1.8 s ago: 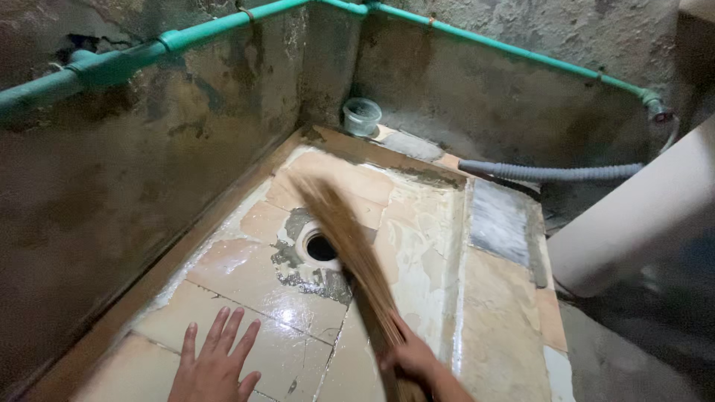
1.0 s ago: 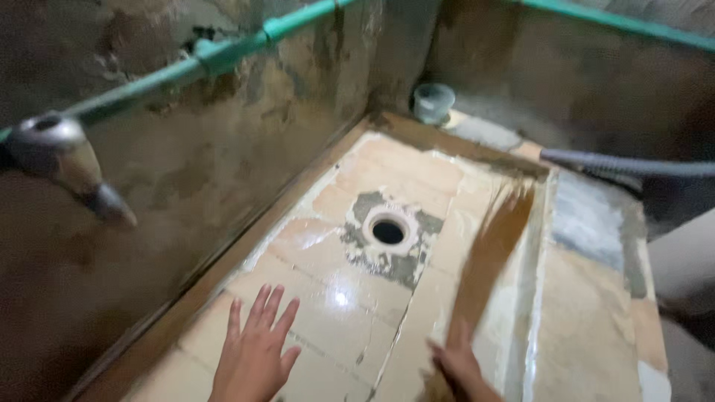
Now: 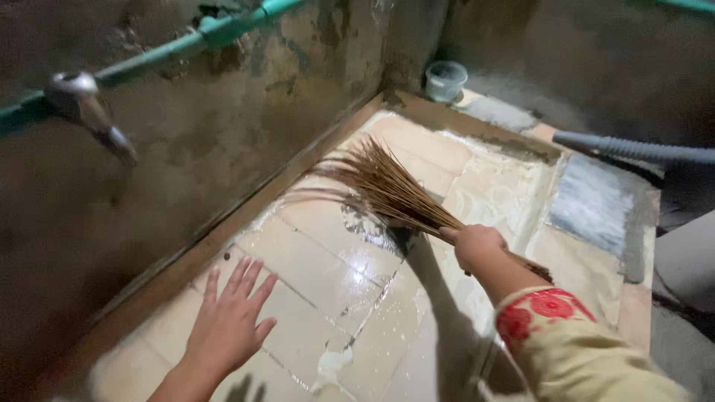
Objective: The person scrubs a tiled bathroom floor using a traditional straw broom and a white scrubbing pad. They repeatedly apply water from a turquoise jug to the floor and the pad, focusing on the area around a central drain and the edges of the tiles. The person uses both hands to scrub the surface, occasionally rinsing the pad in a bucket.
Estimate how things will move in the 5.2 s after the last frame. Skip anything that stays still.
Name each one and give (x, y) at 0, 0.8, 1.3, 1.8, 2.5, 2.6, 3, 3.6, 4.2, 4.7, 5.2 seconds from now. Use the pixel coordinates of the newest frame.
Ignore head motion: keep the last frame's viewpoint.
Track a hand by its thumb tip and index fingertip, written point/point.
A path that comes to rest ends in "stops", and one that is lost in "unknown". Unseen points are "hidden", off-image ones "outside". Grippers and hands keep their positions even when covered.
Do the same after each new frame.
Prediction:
straw broom: (419, 208) (455, 210) (407, 300) (421, 276) (424, 277) (397, 285) (571, 242) (394, 267) (546, 242) (344, 358) (524, 235)
left hand: (273, 323)/(276, 271) (317, 317)/(317, 267) (317, 320)/(317, 270) (315, 324)/(315, 273) (319, 328)/(321, 276) (320, 329)/(320, 276) (324, 330)/(321, 280) (325, 336)/(324, 285) (313, 336)/(311, 287) (313, 337)/(309, 288) (318, 338)/(314, 290)
right hand: (471, 273)/(441, 233) (466, 264)/(451, 230) (517, 363)/(481, 334) (511, 372)/(465, 320) (507, 358)/(454, 323) (507, 367)/(454, 325) (561, 310)/(573, 255) (429, 359)/(408, 299) (555, 303)/(515, 261) outside/(392, 395) (546, 315)/(523, 265)

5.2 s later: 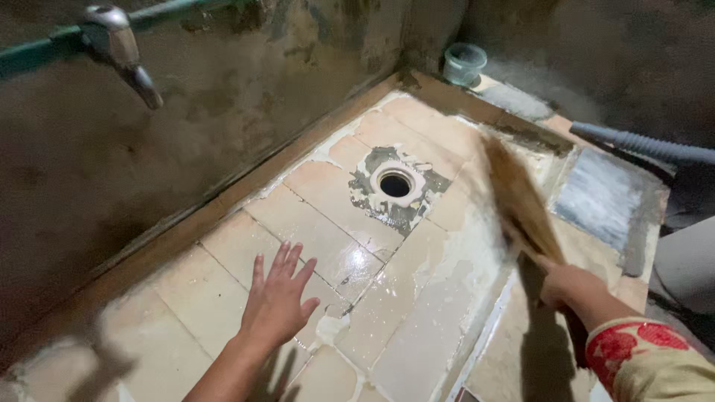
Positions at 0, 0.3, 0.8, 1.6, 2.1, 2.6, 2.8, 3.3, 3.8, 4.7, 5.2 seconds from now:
straw broom: (531, 223) (427, 245) (569, 243) (504, 239) (381, 230) (348, 174) (353, 213) (371, 224) (427, 271) (411, 323) (285, 252)
left hand: (316, 304)/(315, 258) (326, 301)/(325, 259) (316, 290)/(317, 245) (338, 272)/(328, 235) (356, 244)/(363, 257) (346, 233)/(332, 214) (348, 262)/(340, 246) (335, 263)/(325, 253) (381, 313)/(376, 292) (328, 383)/(340, 357) (267, 343)/(250, 317)
right hand: (540, 304)/(525, 254) (462, 341)/(444, 280) (577, 328)/(546, 272) (474, 277)/(492, 238) (361, 238)/(364, 223) (463, 131)/(471, 106) (467, 133)/(473, 110) (495, 140)/(500, 120) (489, 148)/(493, 126) (500, 146)/(508, 126) (506, 147)/(511, 126)

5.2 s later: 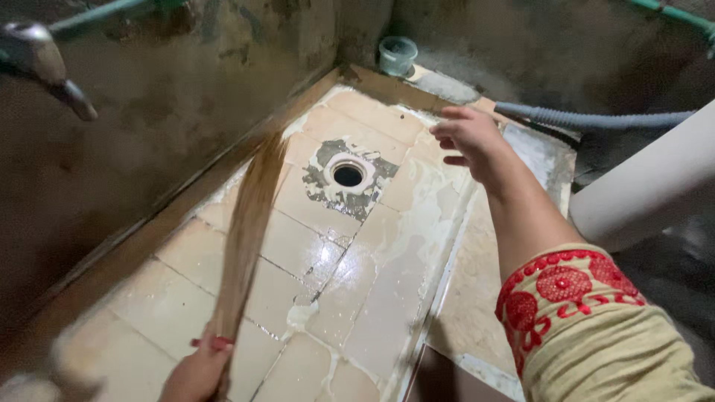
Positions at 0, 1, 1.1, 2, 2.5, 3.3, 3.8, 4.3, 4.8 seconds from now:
straw broom: (242, 257) (172, 289) (181, 288) (219, 231) stops
left hand: (230, 351)/(211, 326) (197, 360)/(178, 338) (220, 357)/(204, 333) outside unknown
right hand: (434, 132)/(440, 112) (424, 130)/(427, 114) (416, 130)/(418, 114) outside unknown

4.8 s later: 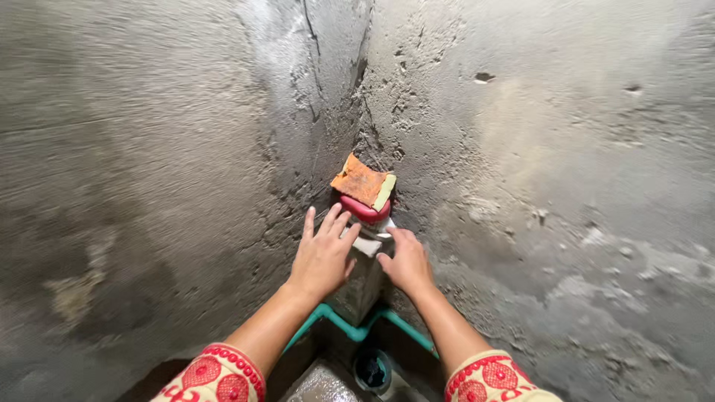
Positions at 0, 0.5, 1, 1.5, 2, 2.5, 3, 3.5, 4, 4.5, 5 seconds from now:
white oval scrub brush: (375, 228) (379, 239) (390, 237) (432, 229) (429, 239) (365, 351) outside outside outside outside outside
left hand: (352, 259)/(356, 224) (370, 223)/(385, 202) (368, 217)/(384, 201) (368, 233)/(383, 215) (368, 258)/(382, 211) (313, 383)/(315, 314) outside outside outside outside outside
right hand: (379, 257)/(389, 229) (373, 249)/(385, 223) (389, 254)/(404, 228) (427, 246)/(448, 218) (424, 255)/(450, 228) (389, 338)/(400, 320) outside outside outside outside outside

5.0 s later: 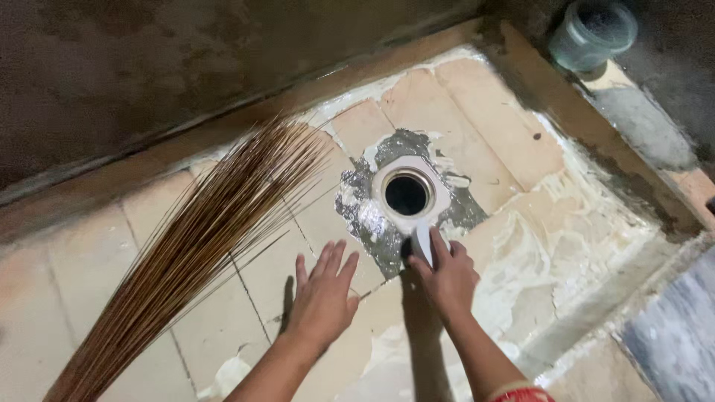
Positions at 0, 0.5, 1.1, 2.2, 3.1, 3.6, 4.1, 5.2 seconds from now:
straw broom: (162, 274) (162, 274) (188, 216) (270, 221) stops
white oval scrub brush: (425, 243) (381, 177) (401, 182) (392, 241) (424, 162) (377, 189) (424, 199) (432, 218)
left hand: (355, 298)/(354, 249) (339, 268)/(344, 207) (280, 223)/(259, 173) (340, 258)/(345, 190) (346, 262)/(338, 195) (345, 263)/(337, 192) (345, 263)/(339, 191) (361, 266)/(350, 205)
right hand: (410, 261)/(431, 229) (374, 196)/(371, 166) (387, 197)/(389, 174) (390, 260)/(375, 232) (413, 185)/(422, 160) (381, 212)/(377, 181) (431, 228)/(413, 202) (424, 239)/(415, 216)

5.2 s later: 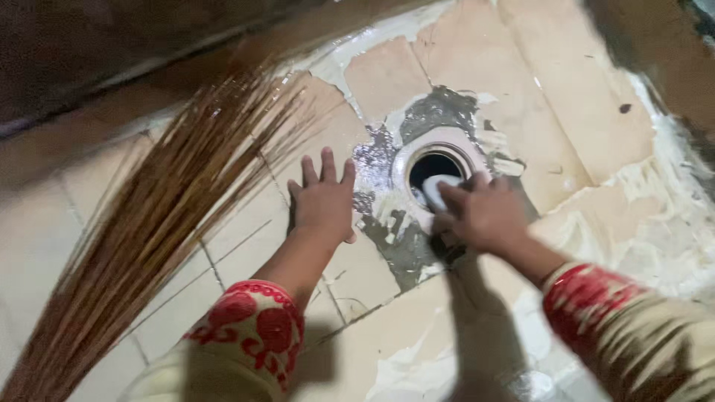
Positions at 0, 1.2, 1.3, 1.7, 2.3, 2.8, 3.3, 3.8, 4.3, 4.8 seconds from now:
white oval scrub brush: (449, 198) (411, 276) (467, 249) (462, 255) (437, 282) (440, 230) (424, 239) (437, 256) (456, 274) (499, 296)
left hand: (348, 244)/(347, 163) (345, 252)/(349, 175) (346, 263)/(350, 183) (345, 276)/(353, 197) (348, 274)/(356, 190) (344, 279)/(353, 196) stops
right hand: (433, 222)/(428, 190) (415, 299)/(422, 271) (457, 267)/(468, 265) (443, 286)/(455, 245) (439, 288)/(449, 243) (421, 261)/(431, 222) (426, 261)/(435, 218) (435, 265)/(452, 251) (448, 304)/(459, 271) (495, 322)/(499, 292)

